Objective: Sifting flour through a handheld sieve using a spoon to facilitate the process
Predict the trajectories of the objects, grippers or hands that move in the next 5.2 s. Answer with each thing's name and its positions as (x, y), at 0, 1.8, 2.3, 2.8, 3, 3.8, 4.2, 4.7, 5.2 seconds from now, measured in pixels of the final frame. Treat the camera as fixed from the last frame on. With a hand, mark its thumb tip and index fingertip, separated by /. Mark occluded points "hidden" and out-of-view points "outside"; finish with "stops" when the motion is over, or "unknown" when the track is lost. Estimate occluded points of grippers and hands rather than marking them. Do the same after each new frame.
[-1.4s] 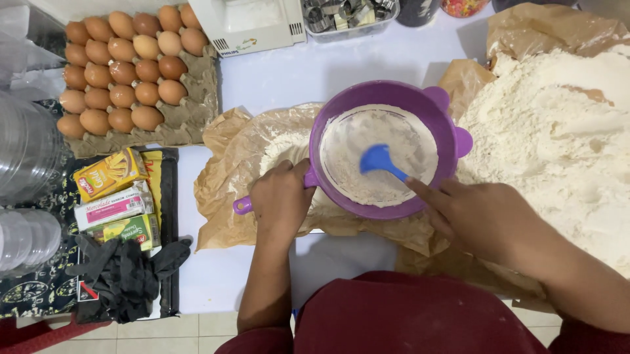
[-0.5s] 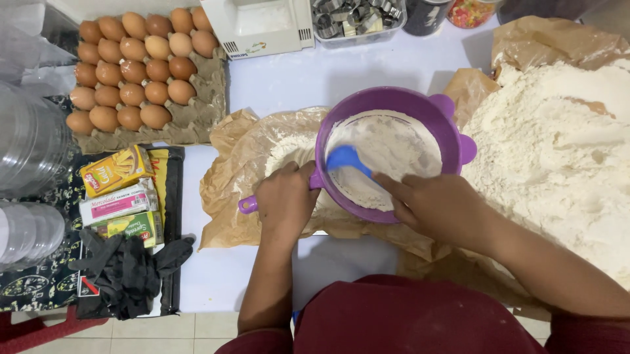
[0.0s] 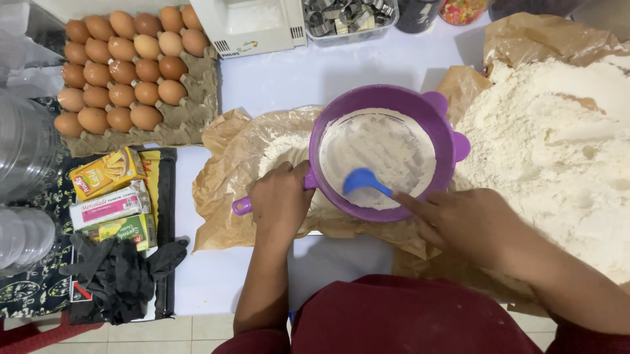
blue plastic spoon: (383, 189) (560, 109) (550, 110) (538, 110) (413, 139) (409, 168) (389, 144) (414, 161) (423, 160)
right hand: (421, 222)/(399, 192) (585, 110)/(562, 117) unknown

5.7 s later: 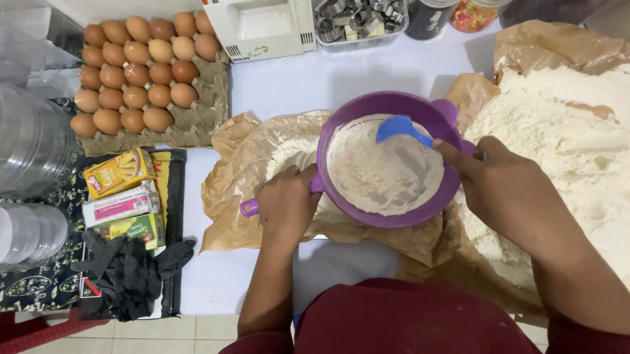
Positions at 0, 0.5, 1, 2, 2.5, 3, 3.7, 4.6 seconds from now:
blue plastic spoon: (420, 137) (458, 177) (438, 145) (371, 172) (402, 173) (409, 172) (403, 134) (417, 144)
right hand: (468, 175)/(439, 142) (518, 217)/(476, 179) (480, 166)/(453, 147) (429, 200)/(395, 180) (466, 198)/(416, 173) (477, 207)/(424, 174) (454, 180)/(419, 141) (469, 185)/(430, 145)

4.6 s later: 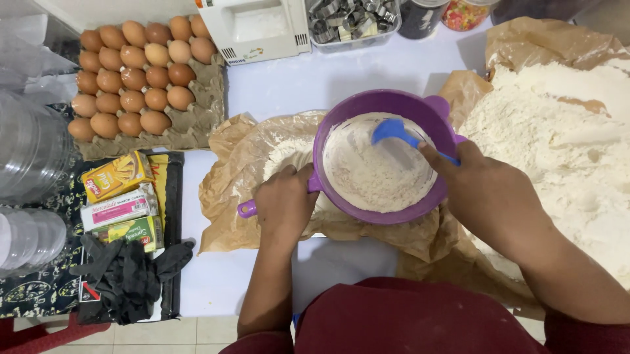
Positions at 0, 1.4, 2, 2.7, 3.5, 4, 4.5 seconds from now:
purple handheld sieve: (385, 157) (374, 87) (371, 89) (368, 89) (360, 91) (357, 91) (352, 85)
blue plastic spoon: (411, 141) (353, 174) (383, 165) (423, 153) (417, 154) (345, 188) hidden
left hand: (312, 184)/(309, 176) (284, 144)/(281, 125) (284, 141)/(282, 131) (283, 145)/(279, 126) (275, 143)/(273, 138) (275, 146)/(270, 130) (270, 145)/(266, 125)
right hand: (464, 180)/(425, 141) (404, 176)/(400, 172) (414, 161)/(417, 153) (443, 168)/(441, 163) (434, 170)/(424, 157) (376, 188)/(357, 180) (388, 152)/(394, 143)

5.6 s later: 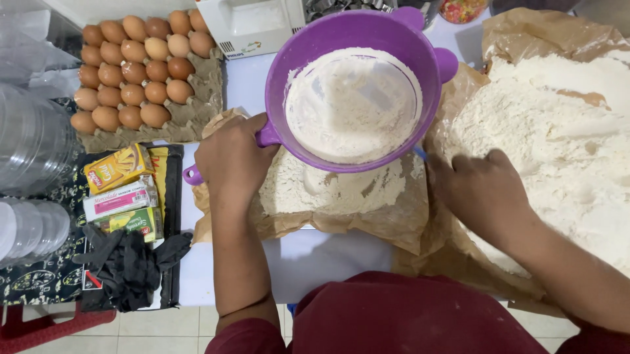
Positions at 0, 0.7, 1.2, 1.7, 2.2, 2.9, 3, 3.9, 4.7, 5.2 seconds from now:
purple handheld sieve: (353, 91) (350, 89) (350, 91) (346, 90) (345, 100) (376, 142) stops
blue plastic spoon: (419, 152) (381, 188) (398, 166) (390, 172) (381, 178) (464, 151) (437, 172) (438, 164) (429, 164) (383, 115)
left hand: (271, 140)/(266, 140) (273, 144)/(269, 128) (272, 145)/(267, 126) (269, 146)/(264, 126) (272, 150)/(267, 132) (306, 175)/(304, 162) (306, 177)/(304, 165) (313, 181)/(307, 167) stops
right hand: (451, 176)/(435, 159) (416, 210)/(417, 205) (420, 189)/(416, 186) (397, 179)/(392, 162) (414, 224)/(397, 181) (521, 203)/(505, 171) (494, 207)/(475, 180) (468, 204)/(458, 172) (461, 196)/(456, 189) (410, 147)/(408, 142)

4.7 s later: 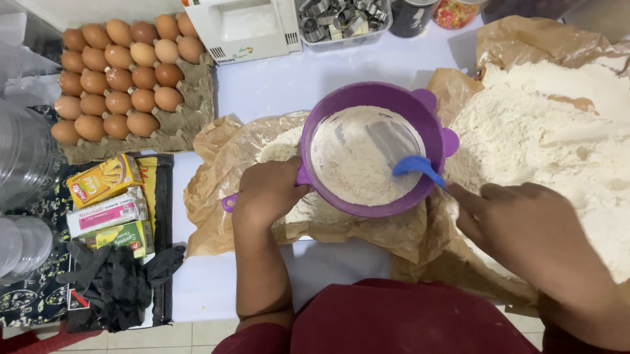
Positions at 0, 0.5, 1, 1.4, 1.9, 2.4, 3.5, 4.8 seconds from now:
blue plastic spoon: (429, 172) (381, 122) (419, 175) (370, 134) (412, 166) (354, 135) (354, 177) (395, 159)
right hand: (462, 205)/(456, 197) (410, 155)/(407, 149) (452, 223)/(439, 193) (399, 171)/(389, 146) (448, 217)/(432, 184) (384, 172)/(375, 158) (395, 212)/(378, 191) (425, 195)/(413, 168)

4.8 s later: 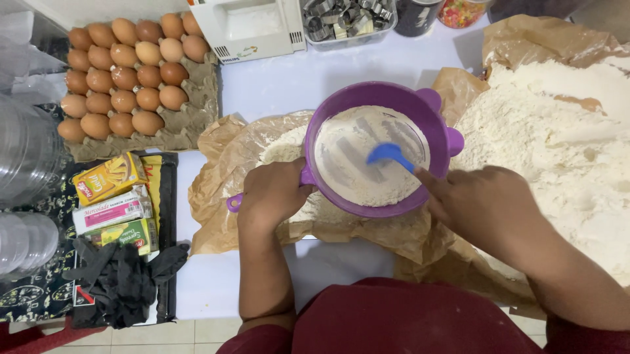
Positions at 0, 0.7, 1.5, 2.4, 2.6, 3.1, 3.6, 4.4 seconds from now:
blue plastic spoon: (401, 159) (410, 178) (413, 173) (416, 132) (437, 151) (424, 149) (416, 143) (422, 164)
right hand: (430, 195)/(419, 168) (448, 217)/(428, 186) (451, 205)/(443, 189) (429, 138)/(414, 136) (453, 147)/(430, 152) (433, 180)/(412, 164) (417, 172)/(412, 159) (431, 194)/(409, 167)

